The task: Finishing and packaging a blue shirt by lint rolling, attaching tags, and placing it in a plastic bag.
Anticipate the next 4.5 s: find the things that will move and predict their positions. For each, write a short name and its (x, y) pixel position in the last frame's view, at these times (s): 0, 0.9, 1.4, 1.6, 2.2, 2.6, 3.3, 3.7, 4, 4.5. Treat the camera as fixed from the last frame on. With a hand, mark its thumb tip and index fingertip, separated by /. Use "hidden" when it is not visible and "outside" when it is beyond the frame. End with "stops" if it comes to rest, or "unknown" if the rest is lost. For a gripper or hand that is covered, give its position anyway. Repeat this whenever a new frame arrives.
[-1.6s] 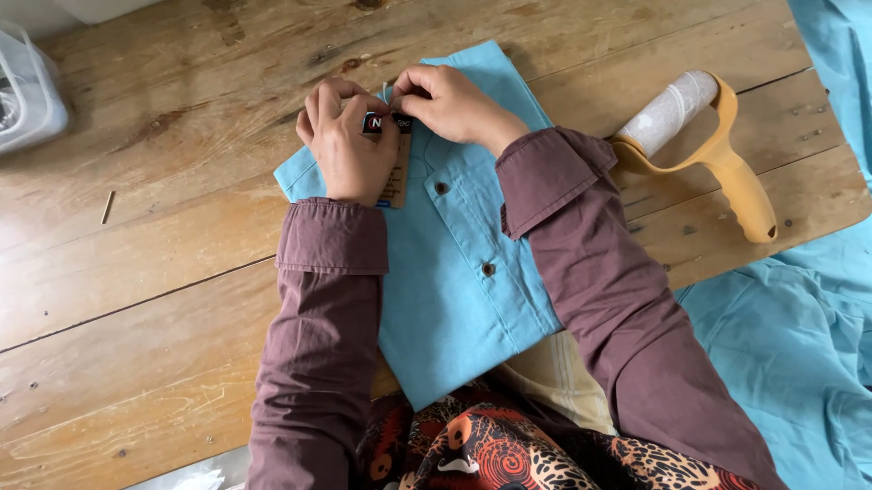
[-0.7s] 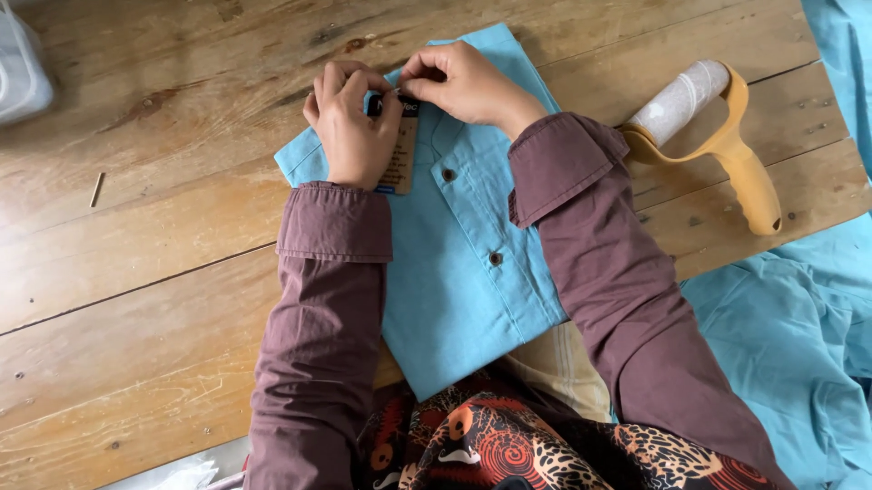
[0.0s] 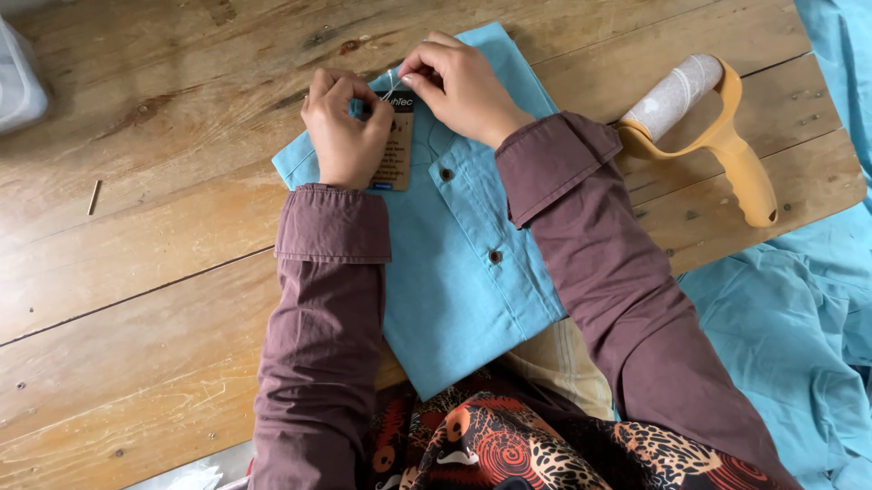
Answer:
yellow lint roller: (704, 125) (704, 125) (707, 150) (708, 141) (180, 218) (214, 204) stops
brown and black hang tag: (396, 142) (389, 172) stops
left hand: (377, 104)/(373, 109) (369, 102)/(349, 76) (448, 317)/(424, 254) (459, 381)/(429, 317) (460, 327)/(439, 277) (475, 344)/(430, 275) (286, 436)/(273, 433) (251, 431)/(205, 436) (214, 431)/(222, 431) outside
right hand: (407, 79)/(407, 79) (432, 50)/(425, 13) (721, 196)/(777, 145) (731, 199)/(758, 168) (226, 253)/(204, 219) (489, 249)/(488, 185) (414, 398)/(397, 356) (384, 469)/(366, 455) (385, 454)/(367, 441) outside/(267, 481)

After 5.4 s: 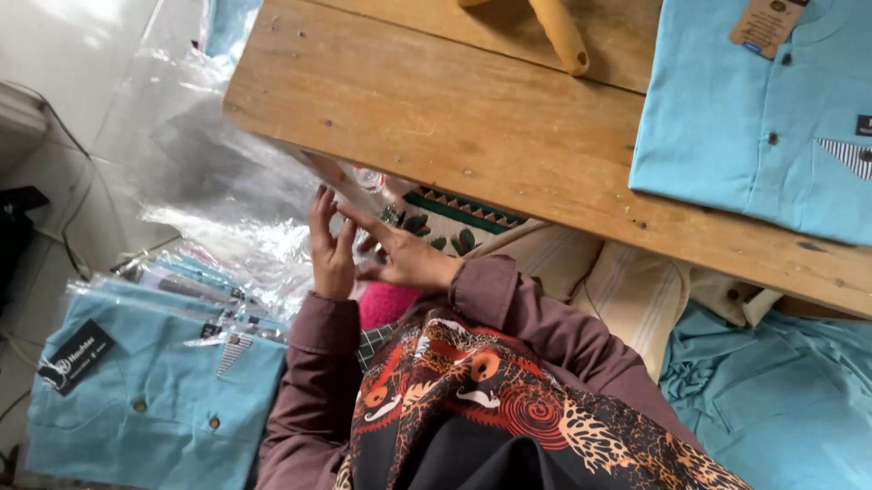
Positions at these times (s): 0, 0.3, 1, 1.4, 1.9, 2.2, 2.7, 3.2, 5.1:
folded blue shirt: (763, 109) (763, 109) (763, 109) (763, 109) (763, 109) (763, 109) (763, 109) (763, 109) outside
clear plastic bag: (245, 197) (246, 209) (277, 228) (280, 200) outside outside outside outside (854, 96)
left hand: (351, 221)/(330, 191) (319, 241)/(292, 213) (345, 274)/(295, 250) (289, 269)/(279, 259) (295, 249)/(286, 238) (551, 203)/(564, 154) (718, 160)/(741, 104) (722, 210)/(756, 117) (731, 125)/(744, 83)
right hand: (354, 282)/(344, 203) (359, 255)/(352, 229) (391, 255)/(395, 248) (440, 265)/(418, 263) outside outside outside outside outside

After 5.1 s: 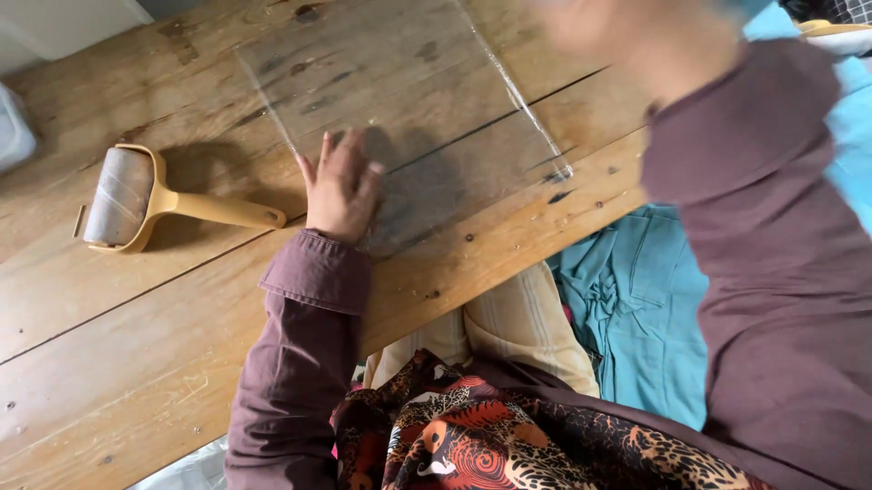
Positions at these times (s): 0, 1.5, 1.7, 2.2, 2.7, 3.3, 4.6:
folded blue shirt: (770, 27) (512, 123) (495, 128) (476, 89) (756, 200) (686, 278) (600, 309)
brown and black hang tag: hidden (459, 224) (464, 222) (462, 204) (766, 325) (737, 380) (705, 414)
clear plastic bag: (406, 122) (367, 123) (367, 123) (368, 119) (396, 113) (419, 130) (449, 147)
left hand: (381, 171)/(361, 132) (449, 105)/(442, 69) (476, 88)/(467, 65) (444, 162)/(406, 113) (471, 206)/(445, 156) (418, 247)/(440, 200) (405, 256)/(434, 209)
right hand: (492, 22)/(447, 14) (577, 106)/(587, 68) (515, 107)/(501, 81) (506, 105)/(505, 52) (814, 227)/(842, 156) (770, 319)/(756, 259) (711, 353)/(677, 322)

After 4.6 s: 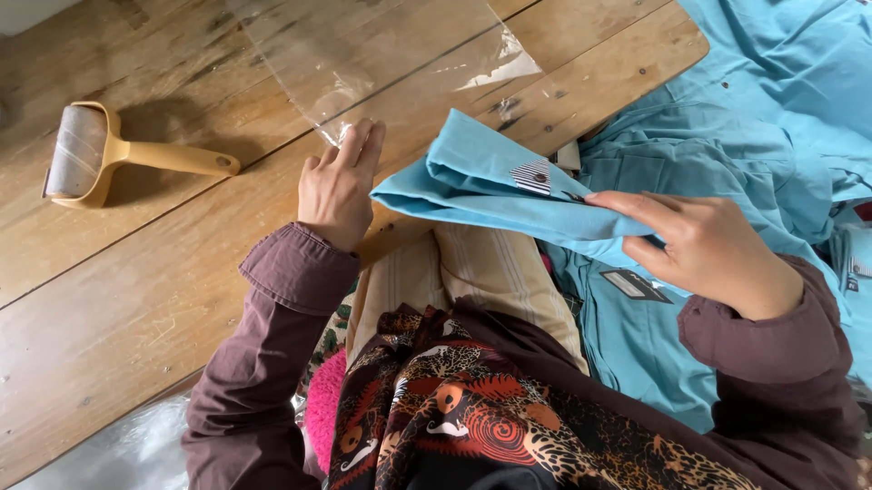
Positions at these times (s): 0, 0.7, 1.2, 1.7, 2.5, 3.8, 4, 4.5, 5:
folded blue shirt: (531, 197) (493, 144) (389, 73) (368, 74) (386, 106) (364, 103) (364, 102) (385, 129) (376, 119)
brown and black hang tag: (634, 286) (566, 269) (523, 247) (476, 223) hidden (492, 185) (487, 186) (498, 192) (498, 192)
clear plastic bag: (381, 54) (416, 68) (393, 73) (356, 61) (360, 67) (336, 90) (351, 97) (371, 121) (369, 113)
left hand: (358, 171)/(378, 121) (414, 177)/(441, 104) (448, 199)/(469, 120) (435, 192)/(437, 115) (428, 204)/(461, 154) (404, 183)/(383, 123) (375, 143)/(330, 84) stops
right hand: (637, 229)/(598, 196) (574, 176)/(549, 130) (446, 126)/(431, 66) (417, 104)/(408, 80) (425, 167)/(402, 107) (340, 36)/outside (327, 61)/(302, 43) (350, 108)/(331, 51) (326, 55)/outside

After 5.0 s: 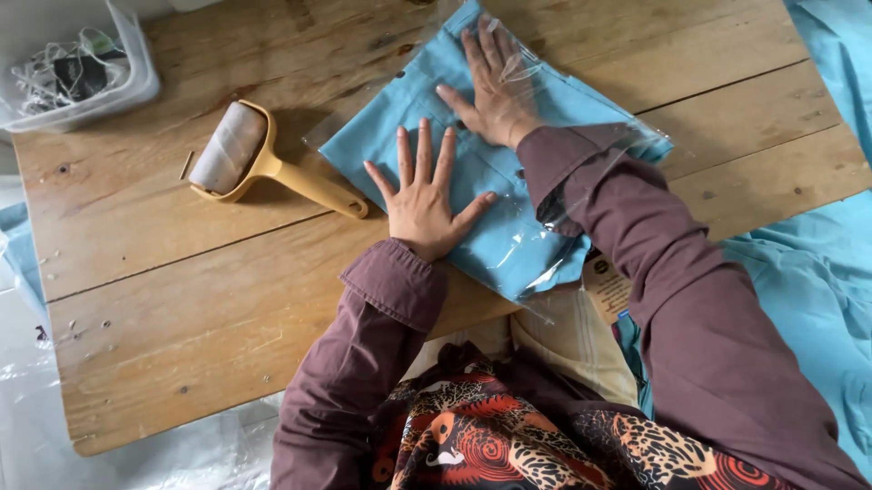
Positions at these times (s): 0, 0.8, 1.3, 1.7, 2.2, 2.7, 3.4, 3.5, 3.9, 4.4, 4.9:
folded blue shirt: (484, 163) (469, 130) (492, 132) (495, 140) (508, 141) (550, 143) (523, 152) (522, 150) (538, 160) (531, 168) (515, 168)
brown and black hang tag: (606, 286) (606, 286) (606, 286) (614, 243) (601, 231) (640, 227) (617, 201) (616, 208) hidden hidden hidden
clear plastic bag: (484, 161) (476, 137) (500, 137) (505, 147) (515, 151) (555, 154) (527, 161) (526, 160) (544, 169) (537, 175) (521, 175)
left hand: (494, 199)/(450, 129) (499, 215)/(459, 135) (496, 199)/(452, 131) (567, 254)/(528, 202) (525, 195)/(523, 188) (540, 199)/(539, 190) (539, 214)/(538, 205) (544, 217)/(540, 209) (560, 241)/(554, 225) outside outside
right hand: (443, 88)/(469, 31) (465, 165)/(446, 105) (565, 216)/(562, 160) (612, 222)/(619, 192) (594, 236)/(606, 181) (630, 220)/(621, 161) (637, 206)/(615, 197) (633, 206)/(621, 203) (623, 209)/(621, 218) (664, 217)/(655, 196) (654, 212)/(643, 178)

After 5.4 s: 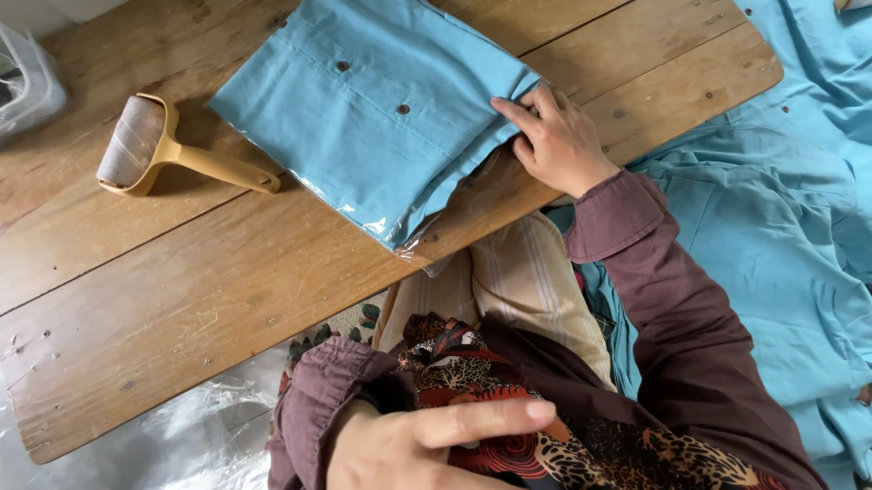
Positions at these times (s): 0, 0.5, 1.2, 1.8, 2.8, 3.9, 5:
folded blue shirt: (373, 106) (371, 120) (372, 94) (367, 90) (389, 118) (398, 103) (402, 95)
clear plastic bag: (381, 112) (379, 125) (382, 103) (376, 98) (399, 124) (405, 112) (409, 103)
left hand: outside/(489, 489) (560, 390)/(621, 371) (450, 170)/(440, 137) (437, 152)/(438, 106) (460, 171)/(420, 96) (450, 229)/(419, 147) (427, 197)/(450, 161)
right hand: (524, 129)/(496, 98) (522, 133)/(491, 103) (472, 157)/(453, 118) (436, 125)/(415, 93) (369, 100)/(354, 57) (457, 180)/(445, 103) (506, 162)/(498, 126)

